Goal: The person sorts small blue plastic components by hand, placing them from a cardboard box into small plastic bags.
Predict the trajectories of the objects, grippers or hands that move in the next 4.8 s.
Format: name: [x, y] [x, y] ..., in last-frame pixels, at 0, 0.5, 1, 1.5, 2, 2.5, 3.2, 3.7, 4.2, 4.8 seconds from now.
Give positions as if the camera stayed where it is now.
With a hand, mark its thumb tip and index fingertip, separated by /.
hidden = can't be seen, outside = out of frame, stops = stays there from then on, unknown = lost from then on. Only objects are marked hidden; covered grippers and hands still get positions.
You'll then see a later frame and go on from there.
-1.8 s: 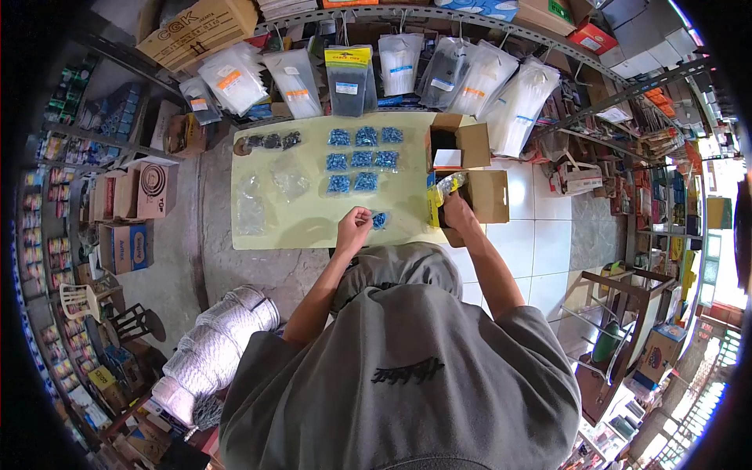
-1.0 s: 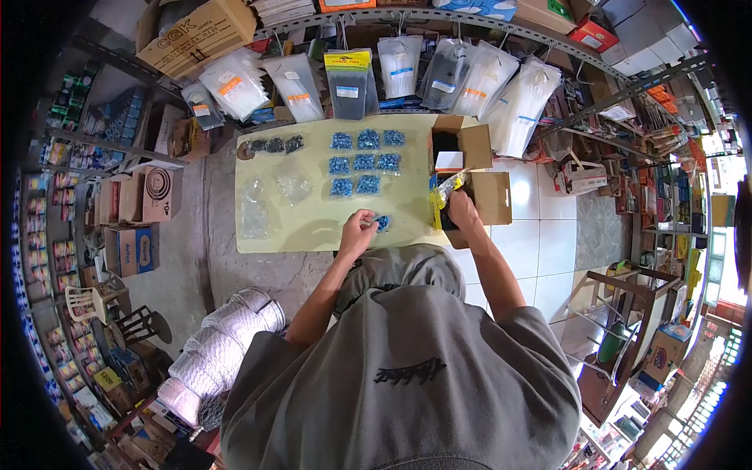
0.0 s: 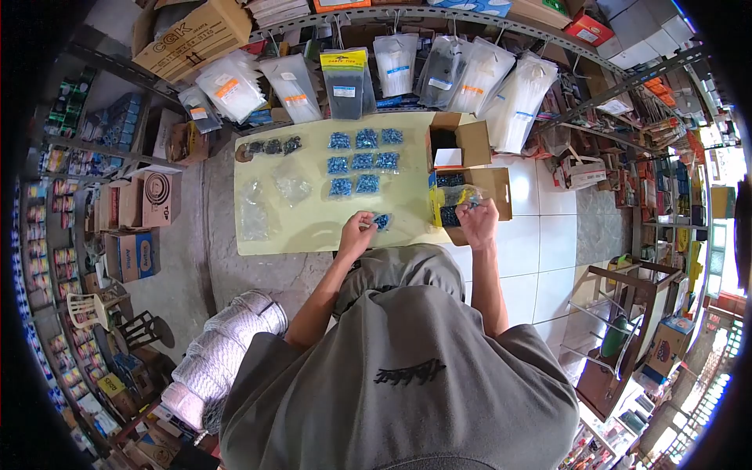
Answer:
handful of small blue components: [474, 203] [492, 202] [418, 210] [386, 221] [384, 223] [384, 223] [383, 228] [386, 223] [383, 221] hidden
right hand: [483, 196]/[475, 190] [501, 191]/[496, 191] [414, 200]/[407, 207] [383, 216]/[383, 223] [379, 215]/[375, 220] [379, 215]/[375, 220] [378, 222]/[371, 224] [382, 217]/[375, 218] [383, 223]/[378, 219] [426, 210]/[424, 216]

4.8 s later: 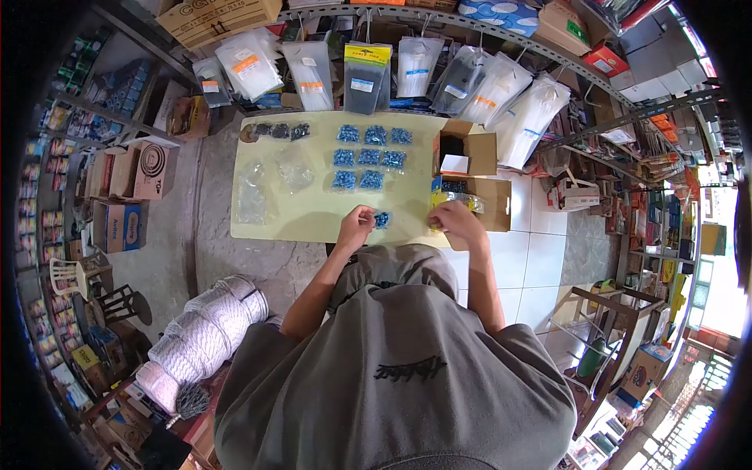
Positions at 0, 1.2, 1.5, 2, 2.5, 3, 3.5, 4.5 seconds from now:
handful of small blue components: hidden hidden [469, 215] [486, 211] [404, 217] [386, 218] stops
right hand: [430, 212]/[427, 218] [453, 206]/[452, 202] [467, 208]/[464, 205] [488, 197]/[485, 204] [403, 206]/[393, 210] [383, 212]/[379, 218] stops

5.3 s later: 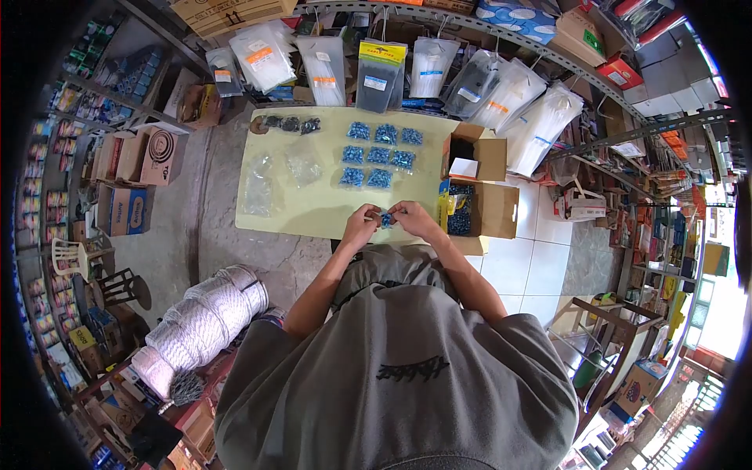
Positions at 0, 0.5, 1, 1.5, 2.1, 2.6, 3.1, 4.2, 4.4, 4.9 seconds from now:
small clear bag of blue components: [385, 219] [386, 219] [384, 220] [385, 219] [383, 220] [386, 219] [386, 218] [400, 212] [408, 211] [401, 219]
left hand: [379, 220]/[379, 211] [378, 220]/[379, 210] [378, 220]/[379, 211] [377, 220]/[379, 211] [377, 220]/[379, 211] [379, 221]/[379, 214] [373, 214]/[375, 209] [391, 210]/[391, 207] [401, 210]/[396, 202] [390, 218]/[385, 206]
right hand: [394, 214]/[389, 212] [391, 216]/[390, 213] [386, 219]/[387, 215] [395, 203]/[391, 209] [386, 219]/[389, 216] [465, 200]/[467, 198] [408, 215]/[412, 206] [411, 207]/[408, 212] [426, 205]/[420, 211] [421, 211]/[421, 208]

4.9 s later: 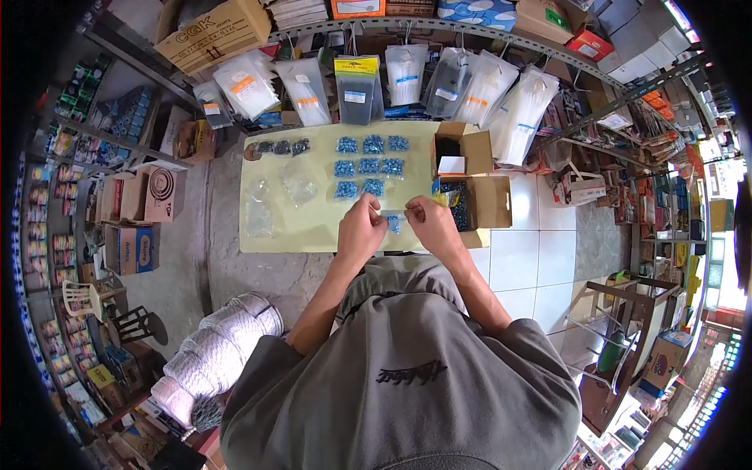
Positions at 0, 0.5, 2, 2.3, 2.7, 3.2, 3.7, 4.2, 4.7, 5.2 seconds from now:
left hand: [382, 220]/[375, 209] [392, 224]/[386, 222] [389, 228]/[393, 220] [383, 242]/[387, 225] [390, 238]/[393, 222] [395, 221]/[393, 215] [398, 227]/[395, 220] [396, 222]/[393, 215] [390, 222]/[389, 217] [390, 220]/[385, 222]
right hand: [411, 210]/[411, 207] [403, 218]/[403, 204] [409, 224]/[400, 215] [407, 238]/[401, 229] [404, 228]/[404, 224] [404, 216]/[405, 220] [403, 226]/[407, 217] [407, 222]/[410, 216] [405, 224]/[409, 219] [402, 221]/[407, 227]

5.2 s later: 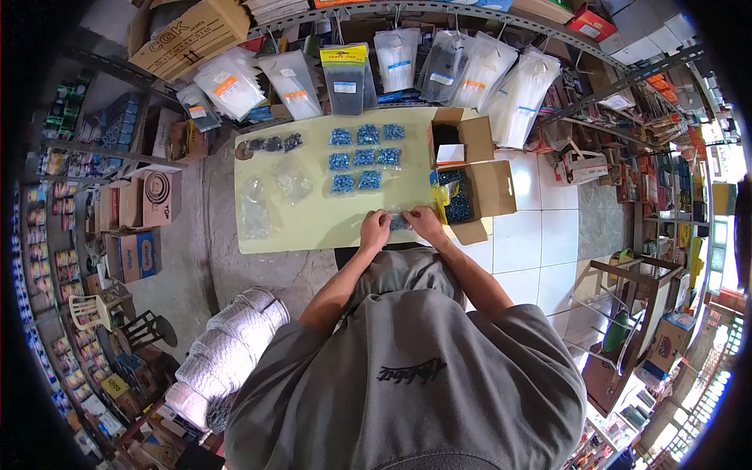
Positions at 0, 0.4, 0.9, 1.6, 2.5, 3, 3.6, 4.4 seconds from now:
small clear bag of blue components: [398, 222] [399, 222] [395, 216] [395, 211] [393, 179] stops
small empty clear plastic bag: hidden hidden hidden hidden hidden hidden [256, 195] [270, 181]
left hand: [389, 213]/[385, 215] [391, 211]/[383, 220] [386, 208]/[387, 208] [387, 221]/[387, 216] [359, 228]/[360, 220] [269, 220]/[263, 213] [246, 194]/[245, 197] [254, 183]/[257, 184]
right hand: [402, 212]/[408, 219] [403, 209]/[408, 212] [403, 207]/[406, 202] [407, 216]/[400, 207] [400, 185]/[394, 177] [379, 204]/[377, 186] [351, 226]/[348, 209] [286, 187]/[294, 171]

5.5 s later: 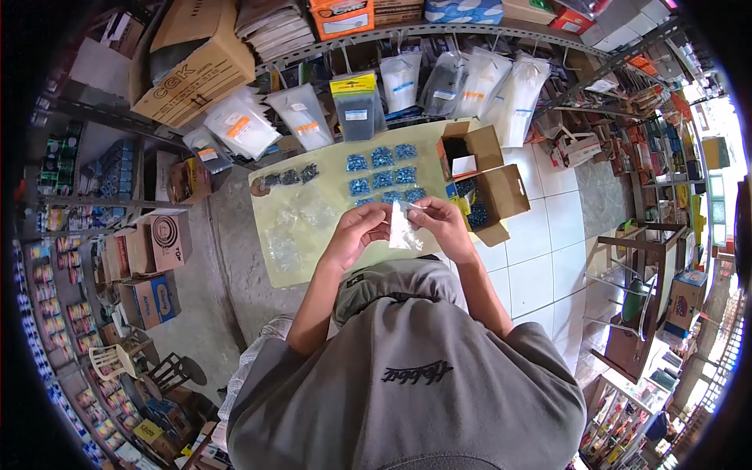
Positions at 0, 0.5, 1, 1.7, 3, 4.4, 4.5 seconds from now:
small empty clear plastic bag: [403, 227] [428, 227] [411, 227] [390, 227] [394, 220] [397, 227] [399, 228]
left hand: [382, 214]/[391, 209] [414, 224]/[418, 217] [403, 223]/[406, 217] [387, 225]/[380, 221] [390, 228]/[386, 216] [408, 237]/[402, 209] [410, 236]/[402, 209]
right hand: [412, 213]/[410, 213] [433, 215]/[432, 207] [423, 215]/[419, 207] [397, 222]/[398, 197] [401, 219]/[400, 200] [443, 210]/[440, 201] [472, 211]/[470, 207]

